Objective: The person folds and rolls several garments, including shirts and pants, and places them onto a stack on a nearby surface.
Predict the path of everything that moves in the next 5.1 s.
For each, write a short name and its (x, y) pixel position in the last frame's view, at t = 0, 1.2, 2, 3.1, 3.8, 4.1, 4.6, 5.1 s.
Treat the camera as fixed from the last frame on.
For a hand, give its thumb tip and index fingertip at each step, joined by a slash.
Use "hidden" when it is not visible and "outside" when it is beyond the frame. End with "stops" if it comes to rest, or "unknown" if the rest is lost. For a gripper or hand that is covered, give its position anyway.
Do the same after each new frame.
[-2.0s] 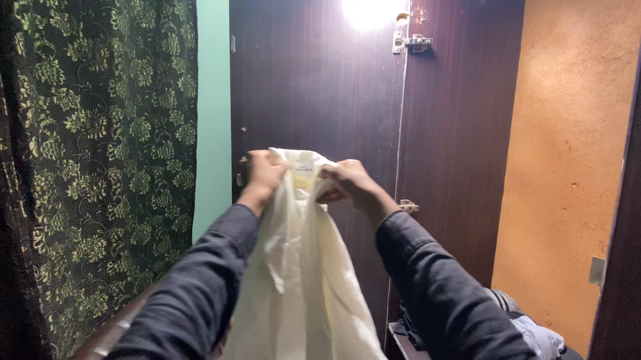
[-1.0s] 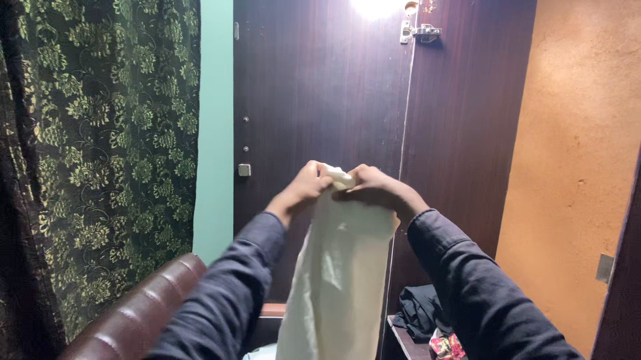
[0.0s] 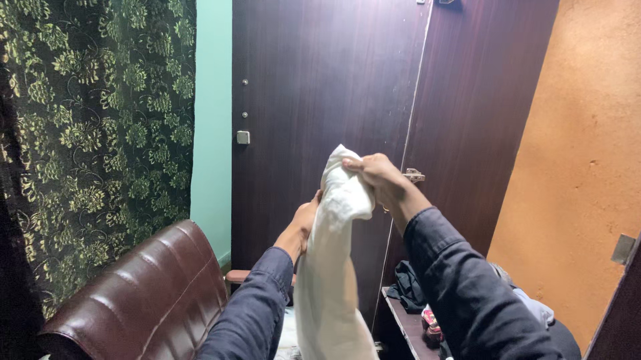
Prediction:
cream white shirt: (330, 265) (305, 340) (304, 350) (298, 347) (307, 349) (310, 344) (308, 339) (314, 331)
left hand: (324, 194)/(337, 208) (282, 276)/(301, 274) (281, 287)/(291, 291) (284, 293)/(291, 299) (290, 291)/(292, 299) (302, 290)/(301, 290) (293, 288)/(301, 301) (301, 290)/(309, 287)
right hand: (342, 159)/(344, 171) (298, 286)/(300, 284) (306, 301)/(307, 304) (298, 327)/(304, 315) (316, 315)/(311, 318) (313, 320)/(308, 311) (317, 323)/(325, 322) (321, 317)/(315, 323)

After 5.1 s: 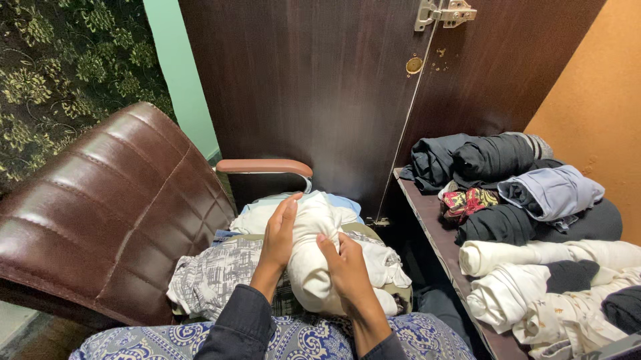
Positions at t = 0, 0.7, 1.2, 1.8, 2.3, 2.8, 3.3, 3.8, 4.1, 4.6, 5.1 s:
cream white shirt: (311, 250) (311, 262) (323, 258) (312, 266) (323, 243) (413, 223) (480, 225) outside (623, 242) (610, 241) (610, 241)
left hand: (291, 203)/(305, 196) (281, 199)/(290, 221) (310, 207)/(310, 200) (302, 209)/(298, 218) (328, 199)/(338, 200) (399, 190)/(396, 186) (495, 201)/(479, 193) outside/(616, 185) (615, 245)/(611, 211) (509, 224)/(522, 222) (282, 216)/(284, 212)
right hand: (319, 236)/(312, 241) (331, 234)/(329, 237) (338, 233)/(340, 229) (306, 258)/(324, 235) (353, 246)/(343, 237) (417, 232)/(425, 221) (482, 252)/(497, 241) (618, 234)/(638, 233) (595, 266)/(605, 267) (506, 209)/(521, 201) (330, 201)/(328, 200)

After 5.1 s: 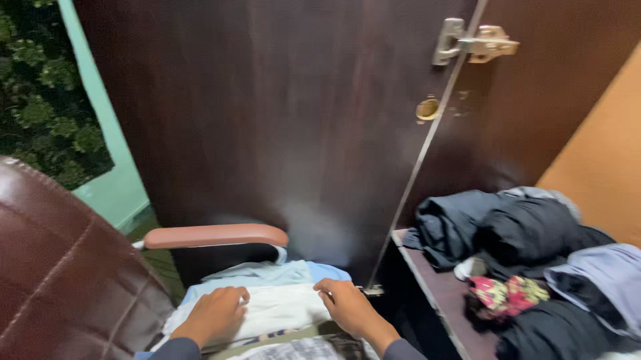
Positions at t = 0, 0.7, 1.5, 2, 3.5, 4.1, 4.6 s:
small white garment: (275, 310) (248, 294) (236, 306) outside hidden hidden hidden
left hand: (244, 312)/(246, 301) (219, 286)/(219, 281) (173, 270)/(167, 249) outside unknown
right hand: (319, 294)/(316, 289) (300, 280)/(299, 271) (330, 251)/(342, 243) (490, 171)/(446, 168) unknown

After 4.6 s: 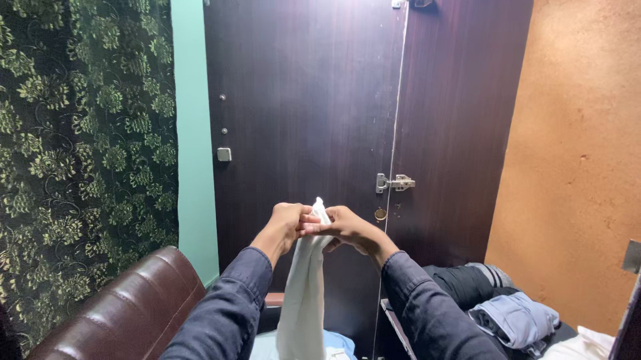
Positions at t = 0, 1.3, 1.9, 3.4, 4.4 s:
small white garment: (304, 285) (334, 288) (345, 283) (287, 343) outside
left hand: (304, 207)/(313, 212) (320, 297)/(314, 296) (338, 280)/(334, 259) (263, 326)/(283, 321) (263, 334)/(282, 332)
right hand: (310, 226)/(314, 230) (341, 225)/(344, 217) (336, 220)/(342, 219) (291, 337)/(289, 340) (296, 355)/(301, 351)

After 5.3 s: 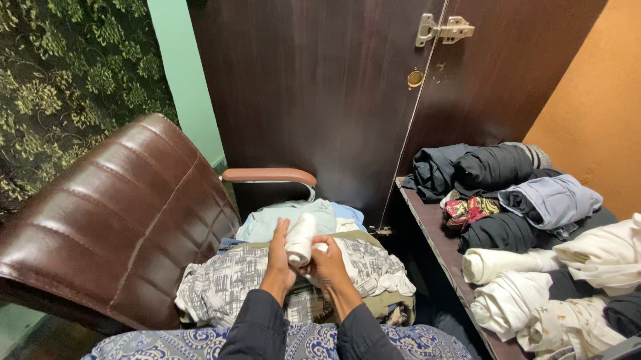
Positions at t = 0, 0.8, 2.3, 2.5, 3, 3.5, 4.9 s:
small white garment: (301, 240) (307, 239) (528, 245) (542, 243) stops
pale green shirt: (275, 220) (275, 220) (275, 220) (275, 220) (275, 220) (275, 220) (300, 180)
left hand: (279, 222)/(293, 220) (290, 217)/(307, 215) (532, 239)/(527, 213) (540, 236)/(535, 215) (393, 203)/(391, 185) (272, 231)/(272, 226) (260, 145)/(261, 136)
right hand: (309, 247)/(314, 241) (317, 235)/(318, 231) (531, 252)/(547, 248) (535, 249)/(545, 242) (404, 184)/(416, 169) (323, 232)/(329, 233) (334, 144)/(331, 154)

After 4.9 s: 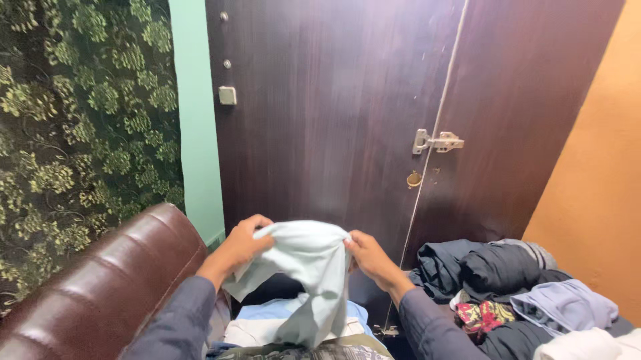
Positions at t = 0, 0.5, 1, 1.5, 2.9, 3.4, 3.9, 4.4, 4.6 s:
pale green shirt: (306, 270) (292, 306) (301, 294) (308, 298) (290, 289) (283, 279) (292, 281) (277, 264) (277, 262)
left hand: (270, 242)/(272, 231) (292, 230)/(289, 223) (275, 248)/(291, 231) (274, 232)/(297, 242) (180, 176)/(185, 167) (175, 189)/(178, 185) (160, 194)/(168, 185) (176, 181)/(195, 160) (154, 157)/(168, 154)
right hand: (344, 242)/(340, 250) (278, 278)/(283, 215) (330, 243)/(333, 239) (340, 236)/(328, 231) (339, 208)/(353, 203) (398, 195)/(384, 189) (420, 177)/(406, 171) (388, 183)/(380, 158) (407, 167)/(400, 162)

